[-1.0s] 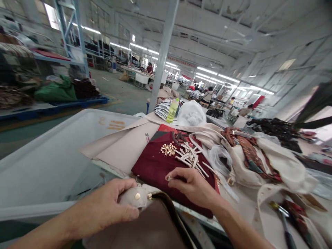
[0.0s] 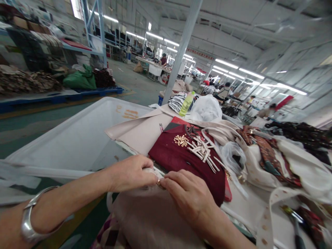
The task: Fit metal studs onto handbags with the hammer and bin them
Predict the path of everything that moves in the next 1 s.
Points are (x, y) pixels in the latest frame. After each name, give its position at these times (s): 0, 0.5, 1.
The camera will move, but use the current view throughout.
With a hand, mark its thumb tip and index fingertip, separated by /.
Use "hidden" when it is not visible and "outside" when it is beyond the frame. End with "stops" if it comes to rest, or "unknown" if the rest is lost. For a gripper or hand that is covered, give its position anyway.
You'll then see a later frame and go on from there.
beige leather handbag: (151, 218) (148, 218) (165, 216)
left hand: (155, 179)/(148, 182) (152, 182)/(147, 181) (161, 174)/(150, 172)
right hand: (167, 187)/(160, 185) (164, 190)/(158, 188) (177, 214)/(177, 182)

